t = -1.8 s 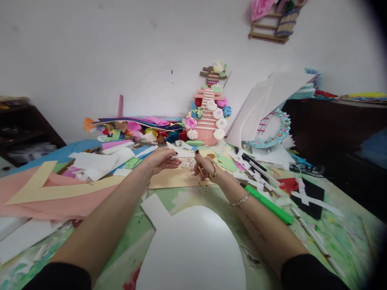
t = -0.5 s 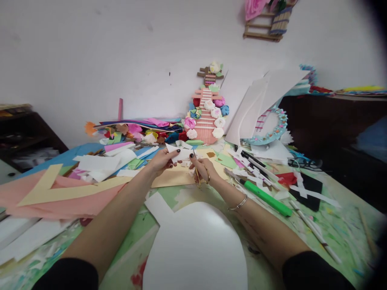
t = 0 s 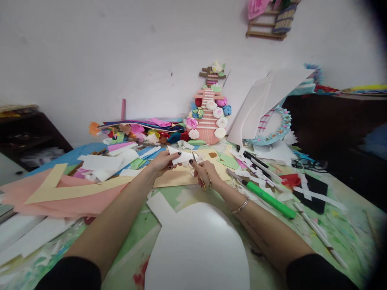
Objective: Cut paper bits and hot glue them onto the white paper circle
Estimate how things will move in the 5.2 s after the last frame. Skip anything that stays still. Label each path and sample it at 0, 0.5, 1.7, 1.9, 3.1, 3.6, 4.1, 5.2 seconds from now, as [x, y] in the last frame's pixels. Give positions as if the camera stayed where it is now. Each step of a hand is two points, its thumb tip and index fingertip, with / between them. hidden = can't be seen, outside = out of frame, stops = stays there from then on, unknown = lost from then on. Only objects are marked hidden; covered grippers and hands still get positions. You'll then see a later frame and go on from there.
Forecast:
gold-handled scissors: [199, 170] [205, 169] [223, 160] [223, 162] [202, 171] [205, 173] [200, 176] [207, 171]
pointed white paper scrap: [180, 156] [175, 155] [164, 149] stops
small white paper scrap: hidden hidden [185, 145] [185, 144] [191, 159] [190, 163] [190, 164] hidden
left hand: [181, 154]/[181, 155] [176, 153]/[174, 156] [200, 159]/[198, 159] [199, 152]/[197, 154] [191, 161]/[187, 164] [190, 167]/[182, 168] [192, 164]/[187, 164] [189, 161]/[182, 161]
right hand: [189, 159]/[195, 177] [199, 151]/[202, 170] [215, 143]/[216, 160] [215, 144]/[216, 164] [198, 154]/[200, 177] [195, 159]/[203, 176] [195, 156]/[198, 179] [198, 153]/[203, 172]

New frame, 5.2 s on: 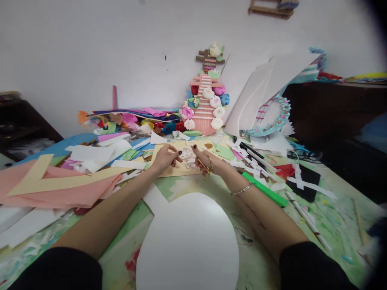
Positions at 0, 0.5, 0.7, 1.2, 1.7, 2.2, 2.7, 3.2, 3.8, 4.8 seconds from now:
gold-handled scissors: [201, 162] [213, 153] [214, 152] [201, 162] [200, 163] [199, 163] [194, 167] [198, 170] [224, 148] [220, 149]
narrow white paper strip: hidden hidden [193, 159] [187, 148] [184, 148] [185, 153] [185, 153] [186, 155] hidden hidden
left hand: [184, 152]/[176, 151] [193, 164]/[194, 158] [191, 161]/[191, 158] [183, 153]/[181, 150] [181, 153]/[178, 151] [185, 156]/[183, 153] [188, 155]/[183, 157] [186, 158]/[184, 160] [172, 144]/[171, 146] [174, 138]/[173, 137]
right hand: [193, 143]/[198, 163] [208, 133]/[208, 151] [211, 131]/[209, 150] [197, 140]/[197, 164] [197, 142]/[197, 167] [191, 144]/[197, 164] [187, 148]/[192, 171] [183, 155]/[194, 171] [217, 129]/[217, 145] [216, 130]/[215, 146]

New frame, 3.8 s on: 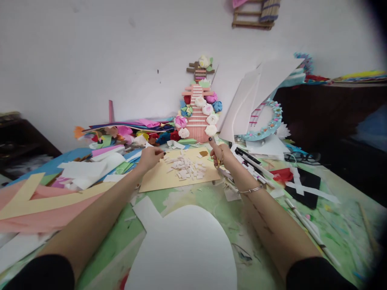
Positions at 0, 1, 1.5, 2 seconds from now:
left hand: [165, 154]/[165, 156] [169, 147]/[168, 146] [173, 148]/[173, 148] [196, 146]/[200, 148]
right hand: [208, 137]/[210, 153] [208, 138]/[209, 154] [209, 136]/[208, 153] [214, 132]/[211, 149]

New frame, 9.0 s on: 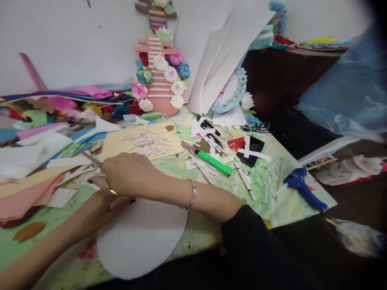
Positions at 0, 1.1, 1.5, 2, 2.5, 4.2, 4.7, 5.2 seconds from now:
gold-handled scissors: [102, 167] [196, 141] [165, 134] [162, 135] [153, 147] [167, 148] stops
white paper circle with handle: [142, 235] [162, 212] [172, 207] stops
cream L-shaped paper strip: [24, 182] [24, 182] [24, 182] [24, 182] [24, 182] outside outside outside
salmon pink paper sheets: [24, 201] [24, 201] [24, 201] [24, 201] [24, 201] outside outside outside
left hand: [126, 204]/[135, 195] [129, 252]/[143, 214] [110, 208]/[119, 202] [70, 186]/[76, 186] [87, 179]/[93, 174] [49, 163]/[69, 144] [60, 159]/[81, 151] unknown
right hand: [88, 176]/[106, 176] [193, 150]/[193, 152] [161, 139]/[160, 138] [158, 138]/[158, 137] [141, 146]/[154, 152] [160, 150]/[168, 154] stops

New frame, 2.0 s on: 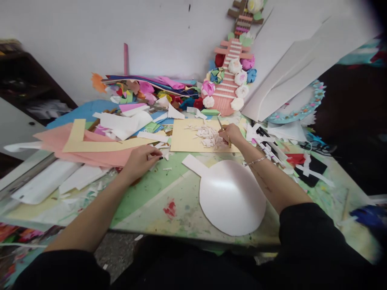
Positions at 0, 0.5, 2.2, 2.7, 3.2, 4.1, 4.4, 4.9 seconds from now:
gold-handled scissors: [224, 133] [226, 142] [232, 146] [233, 147] [232, 146] [232, 146] [235, 148] [232, 150]
cream L-shaped paper strip: [97, 147] [97, 147] [98, 141] [93, 135] [99, 137] [119, 145] stops
salmon pink paper sheets: [91, 155] [91, 155] [95, 151] [112, 153] [110, 155] stops
tapered white paper piece: hidden hidden hidden hidden hidden [165, 100] [190, 147] [219, 167]
left hand: [161, 156]/[160, 157] [172, 155]/[173, 151] [147, 134]/[157, 123] [152, 134]/[162, 131] unknown
right hand: [221, 135]/[219, 134] [217, 139]/[223, 147] [227, 146]/[231, 152] [226, 147]/[230, 152] [226, 147]/[231, 152] [226, 147]/[230, 151] [228, 144]/[231, 149] [221, 155]/[227, 154]

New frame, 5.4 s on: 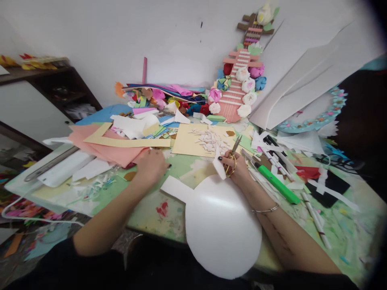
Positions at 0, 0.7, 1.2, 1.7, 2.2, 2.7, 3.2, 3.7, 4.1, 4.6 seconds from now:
gold-handled scissors: [232, 155] [233, 153] [233, 153] [234, 150] [224, 147] [208, 152] [222, 148] [219, 151] [216, 153] [214, 153]
tapered white paper piece: [219, 165] [219, 165] [220, 165] [216, 156] [209, 145] [202, 148] [200, 134] [202, 141] [201, 143] [193, 141]
square white paper scrap: [154, 155] [163, 143] [195, 114] hidden hidden hidden hidden hidden hidden hidden
left hand: [170, 162]/[163, 158] [167, 134]/[162, 137] [199, 116]/[196, 111] [203, 145]/[199, 148] [204, 150]/[201, 146] [202, 149]/[199, 151] [195, 141]/[189, 137] [200, 149]/[191, 144] [199, 146]/[196, 146] [189, 143]/[188, 142]
right hand: [220, 158]/[228, 157] [221, 156]/[228, 157] [221, 157]/[227, 157] [221, 151]/[228, 153] [213, 148]/[218, 147] [205, 158]/[202, 153] [217, 141]/[212, 152] [214, 144]/[213, 162] [209, 147]/[213, 164] [210, 144]/[210, 161]

